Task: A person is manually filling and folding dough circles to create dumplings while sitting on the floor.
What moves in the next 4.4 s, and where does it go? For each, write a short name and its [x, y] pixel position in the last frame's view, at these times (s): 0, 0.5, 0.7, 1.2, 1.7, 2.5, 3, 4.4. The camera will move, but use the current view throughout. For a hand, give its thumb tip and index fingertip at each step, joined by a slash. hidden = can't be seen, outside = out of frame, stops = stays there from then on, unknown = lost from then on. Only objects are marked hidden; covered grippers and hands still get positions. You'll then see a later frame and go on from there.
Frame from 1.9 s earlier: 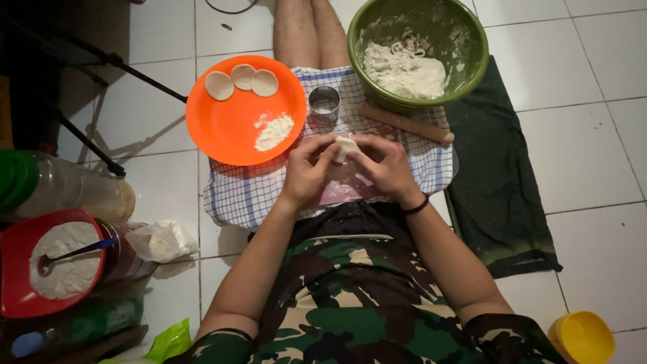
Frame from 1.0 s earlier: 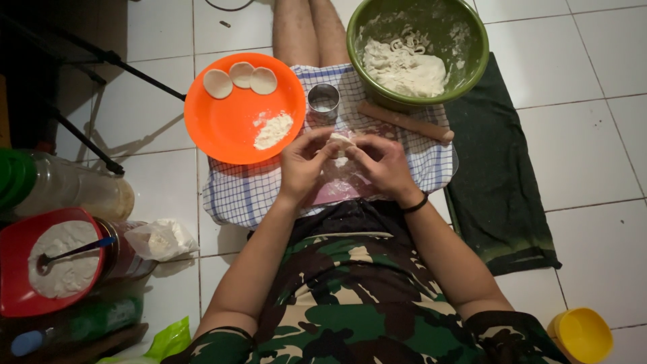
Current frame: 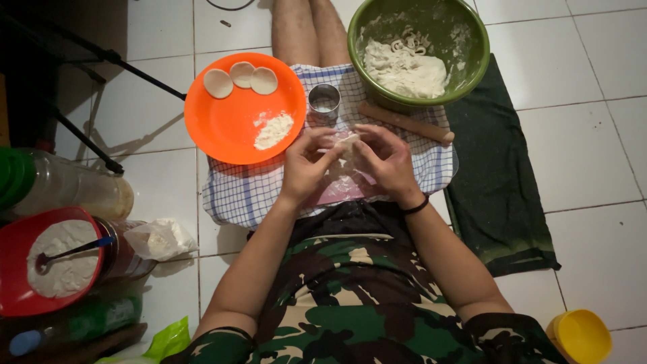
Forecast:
right hand: [351, 146]/[352, 130] [354, 143]/[352, 135] [349, 149]/[345, 141] [344, 154]/[345, 148] [347, 152]/[344, 142] [350, 148]/[349, 133] [350, 154]/[350, 143] [345, 152]/[346, 131]

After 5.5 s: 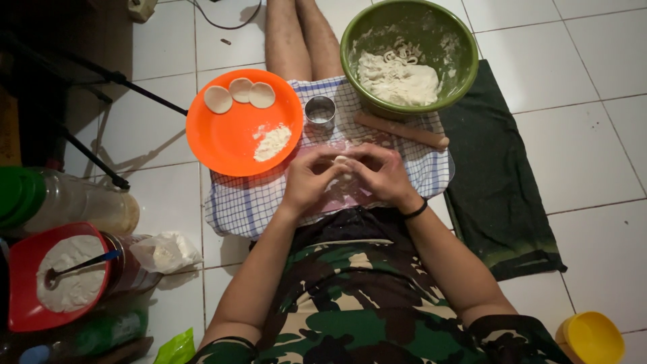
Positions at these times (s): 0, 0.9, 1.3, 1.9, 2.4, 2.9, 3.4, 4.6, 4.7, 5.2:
small white dough circle: [342, 163] [348, 154] [348, 153] [345, 156] [339, 159] [347, 156] [353, 150] [344, 155] [344, 155] [343, 160]
left hand: [351, 167]/[344, 150] [348, 167]/[331, 129] [342, 155]/[338, 143] [348, 164]/[342, 143] [343, 159]/[336, 140] [349, 169]/[338, 142] [341, 161]/[321, 129] [341, 157]/[338, 147] stops
right hand: [344, 164]/[343, 154] [350, 153]/[351, 142] [342, 162]/[346, 136] [345, 160]/[344, 143] [339, 163]/[336, 148] [348, 161]/[348, 154] [360, 147]/[358, 136] [348, 160]/[350, 145] [344, 163]/[345, 140] [342, 163]/[342, 146]

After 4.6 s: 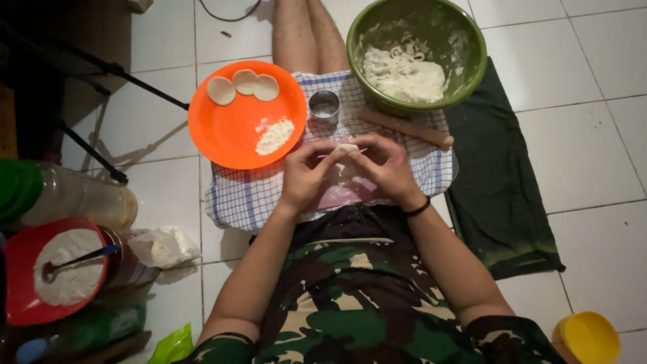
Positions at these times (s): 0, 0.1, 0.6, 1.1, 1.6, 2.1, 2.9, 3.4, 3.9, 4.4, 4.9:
left hand: [343, 153]/[339, 143] [341, 153]/[338, 143] [346, 154]/[342, 144] [346, 158]/[340, 139] [342, 156]/[340, 142] [345, 153]/[341, 140] [341, 157]/[336, 134] [349, 159]/[340, 139] [342, 158]/[330, 132] [349, 159]/[339, 141] [346, 154]/[342, 142]
right hand: [350, 156]/[352, 141] [345, 159]/[346, 136] [344, 159]/[344, 142] [348, 155]/[348, 144] [348, 151]/[352, 136] [518, 250]/[502, 283] [346, 150]/[345, 135] [344, 153]/[345, 147] [340, 160]/[341, 146] [347, 150]/[349, 132] [348, 153]/[347, 144]

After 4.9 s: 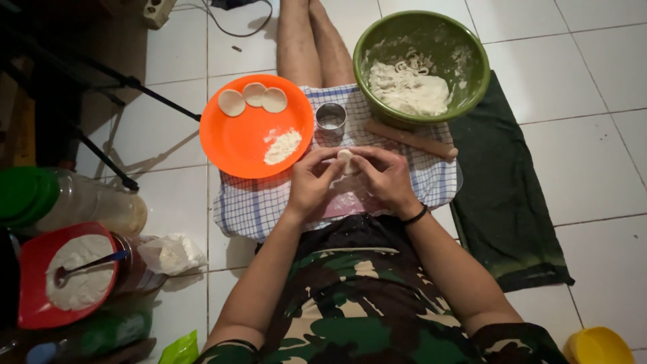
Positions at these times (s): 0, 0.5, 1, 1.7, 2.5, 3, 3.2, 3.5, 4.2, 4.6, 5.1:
left hand: [348, 161]/[344, 149] [337, 153]/[339, 149] [344, 160]/[338, 149] [342, 159]/[336, 147] [349, 165]/[341, 144] [339, 159]/[339, 153] [349, 167]/[344, 152] [339, 159]/[337, 153] [335, 154]/[333, 147] [341, 157]/[340, 152] [347, 154]/[345, 149]

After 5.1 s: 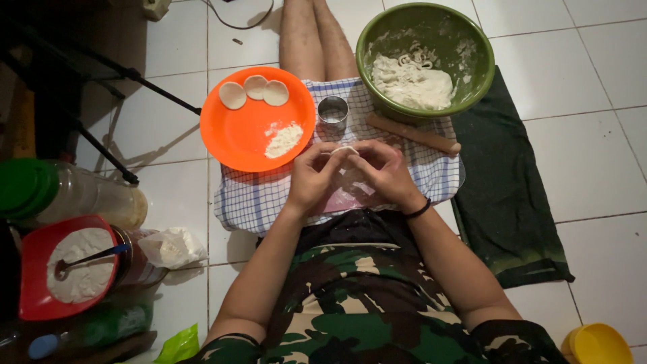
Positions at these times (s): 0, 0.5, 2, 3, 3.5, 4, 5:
left hand: [350, 149]/[347, 144] [347, 156]/[343, 148] [356, 166]/[348, 146] [352, 161]/[343, 143] [343, 151]/[342, 144] [353, 161]/[345, 141] [343, 154]/[338, 140]

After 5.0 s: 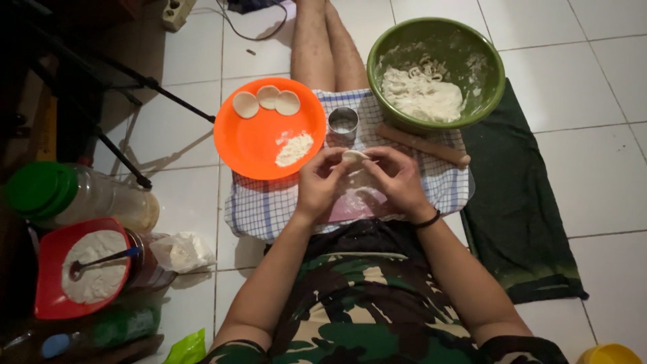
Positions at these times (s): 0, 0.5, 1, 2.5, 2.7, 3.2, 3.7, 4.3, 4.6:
left hand: [351, 162]/[346, 148] [355, 166]/[347, 138] [347, 159]/[347, 149] [354, 165]/[349, 144] [354, 165]/[351, 151] [353, 165]/[348, 146] [351, 164]/[347, 155] [353, 162]/[350, 155] [357, 165]/[355, 158]
right hand: [362, 164]/[363, 153] [363, 165]/[363, 157] [354, 172]/[357, 151] [363, 162]/[365, 158] [362, 161]/[362, 155] [357, 169]/[359, 160] [351, 172]/[354, 157] [351, 175]/[354, 151] [356, 172]/[359, 166]

